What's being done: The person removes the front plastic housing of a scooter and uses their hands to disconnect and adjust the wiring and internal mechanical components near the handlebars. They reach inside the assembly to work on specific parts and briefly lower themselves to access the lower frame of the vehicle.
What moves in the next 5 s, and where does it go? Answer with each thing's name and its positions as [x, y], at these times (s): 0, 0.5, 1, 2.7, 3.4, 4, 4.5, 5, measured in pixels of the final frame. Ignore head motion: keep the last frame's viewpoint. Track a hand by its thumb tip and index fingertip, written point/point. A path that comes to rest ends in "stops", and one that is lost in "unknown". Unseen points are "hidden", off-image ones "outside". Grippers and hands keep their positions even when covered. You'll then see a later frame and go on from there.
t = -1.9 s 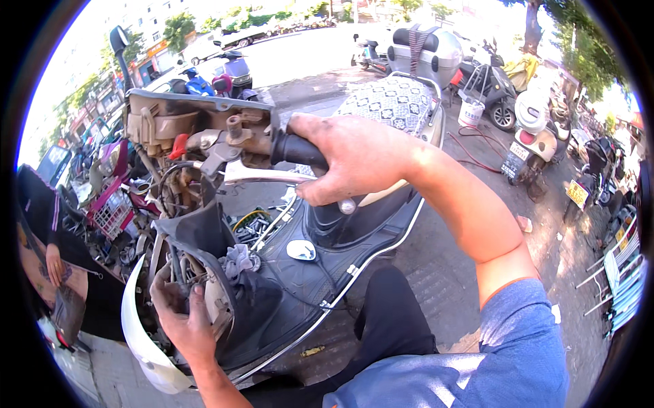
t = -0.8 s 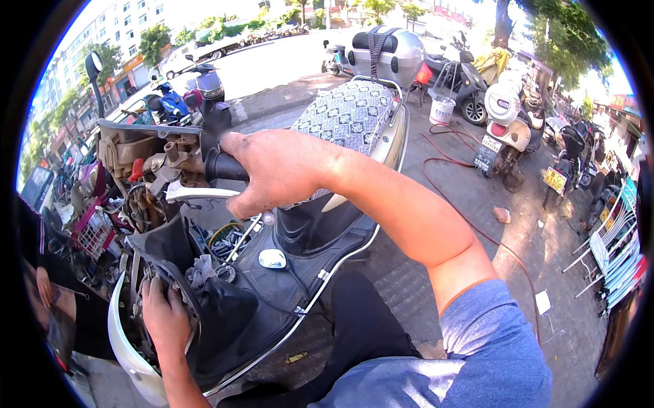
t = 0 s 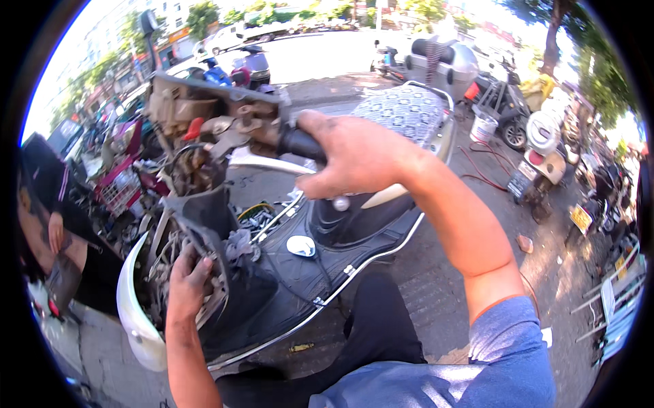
silver brake lever: [276, 164] [238, 179] [240, 179] [165, 203] [165, 203] [165, 203] [165, 203] [196, 207]
dusty wiring bundle with connectors: [192, 255] [193, 220] [189, 213] [183, 220] stops
left hand: [211, 257]/[212, 245] [199, 214]/[205, 212] [201, 211]/[199, 200] [217, 399]/[240, 393] [219, 392]/[241, 385] [219, 388]/[240, 382] [226, 379]/[246, 375] [186, 378]/[212, 368]
right hand: [310, 182]/[315, 140] [325, 174]/[325, 125] [325, 173]/[324, 127] [266, 113]/[261, 113] [267, 110]/[262, 109] [306, 147]/[297, 144] [374, 148]/[369, 96] [350, 157]/[334, 112]

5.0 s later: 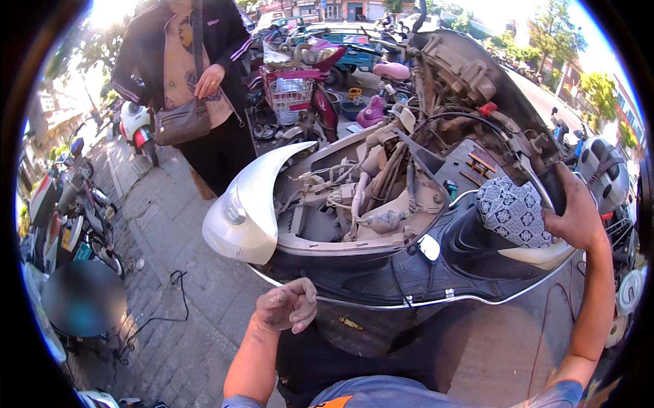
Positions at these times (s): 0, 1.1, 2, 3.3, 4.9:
silver brake lever: [535, 184] [529, 166] [542, 170] [548, 190] [541, 194]
dusty wiring bundle with connectors: [386, 165] [386, 165] [386, 165] [384, 156] [365, 159]
left hand: [281, 289]/[314, 297] [388, 35]/[421, 51] [383, 59]/[396, 72] [399, 155]/[398, 157] [380, 156]/[384, 155]
right hand: [552, 212]/[557, 172] [554, 237]/[561, 177] [547, 225]/[554, 174] [530, 210]/[543, 179] [525, 212]/[537, 174]

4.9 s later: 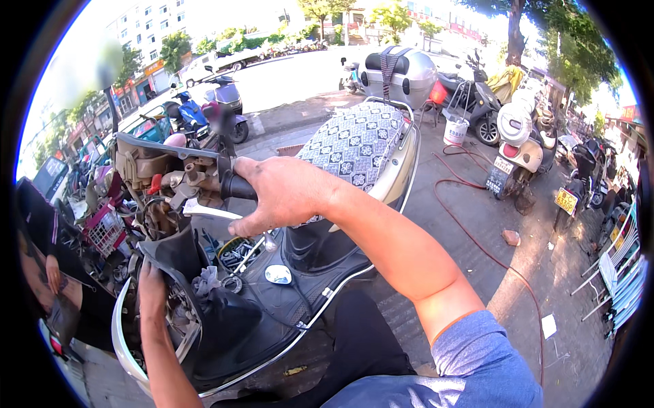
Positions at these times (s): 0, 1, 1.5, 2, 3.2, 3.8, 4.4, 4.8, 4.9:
silver brake lever: [220, 213] [213, 214] [211, 215] [215, 226] stops
left hand: [156, 262]/[162, 255] [162, 259]/[171, 255] [160, 264]/[169, 262] [159, 278]/[163, 278] [165, 288]/[174, 296] stops
right hand: [234, 232]/[242, 176] [236, 231]/[248, 180] [234, 234]/[243, 175] [225, 222]/[250, 184] [194, 209]/[191, 212] [214, 228]/[211, 231] [215, 228]/[210, 231] [203, 212]/[198, 214] [214, 217]/[209, 219]

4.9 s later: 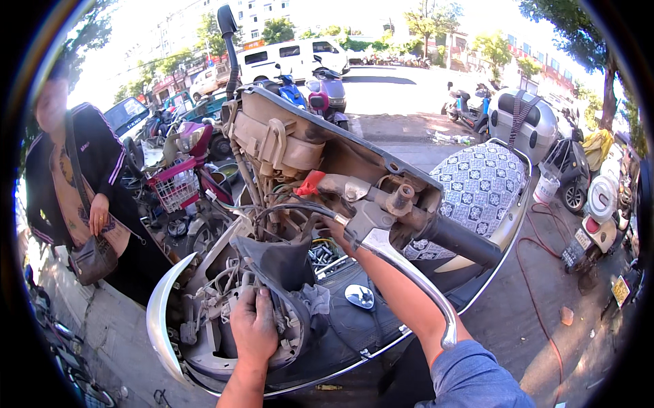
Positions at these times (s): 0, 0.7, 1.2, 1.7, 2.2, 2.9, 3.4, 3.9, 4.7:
silver brake lever: [417, 277] [413, 269] [421, 251] [413, 253] [417, 254] [419, 254] [411, 253] [419, 255] [419, 252]
left hand: [262, 290]/[267, 305] [265, 282]/[267, 294] [190, 206]/[201, 215] [215, 125]/[241, 123] [221, 119]/[250, 110] [204, 128]/[227, 128] [199, 138]/[230, 147] [201, 125]/[227, 114] [208, 123]/[224, 111]
right hand: [332, 222]/[325, 222] [433, 300]/[464, 207] [439, 270]/[450, 221] [432, 268]/[442, 223] [432, 267]/[442, 224] [434, 269]/[444, 224] [430, 271]/[435, 220] [433, 269]/[444, 224] [432, 268]/[444, 223]

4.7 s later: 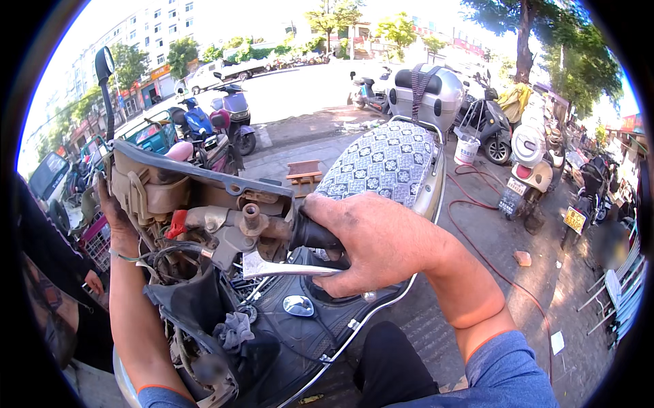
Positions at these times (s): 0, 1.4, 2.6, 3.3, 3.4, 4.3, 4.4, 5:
silver brake lever: [293, 269] [311, 307] [311, 307] [311, 307] [311, 307] hidden hidden hidden
left hand: [105, 175]/[118, 158] outside outside outside [266, 407]/[281, 406] [347, 344]/[341, 329] [343, 343]/[339, 329] [337, 343]/[336, 329]
right hand: [325, 276]/[327, 226] [228, 207]/[219, 215] [312, 266]/[305, 259] [419, 382]/[420, 380] [421, 394]/[423, 393] [435, 372]/[458, 356] stops

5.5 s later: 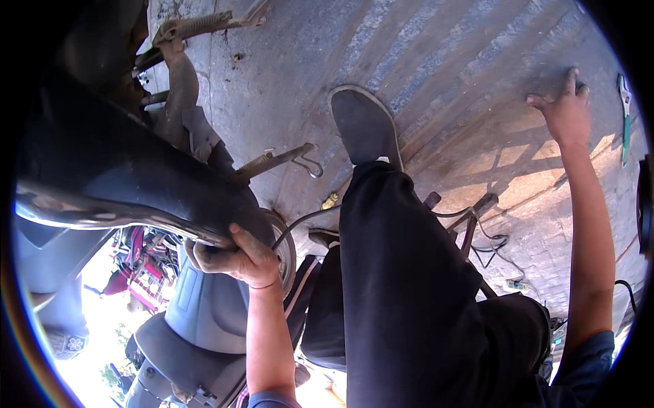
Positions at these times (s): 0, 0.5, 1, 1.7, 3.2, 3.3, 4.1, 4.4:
left hand: [235, 227]/[198, 238] [234, 230]/[199, 240] [233, 233]/[201, 241] [240, 233]/[204, 242] [254, 218]/[219, 215] [255, 217]/[218, 215] [252, 211]/[212, 207] [284, 315]/[260, 301]
right hand: [539, 96]/[577, 68] [541, 102]/[578, 72] [542, 106]/[577, 73] [537, 112]/[577, 75] [545, 86]/[578, 56] [544, 84]/[577, 54] [540, 46]/[527, 25] unknown

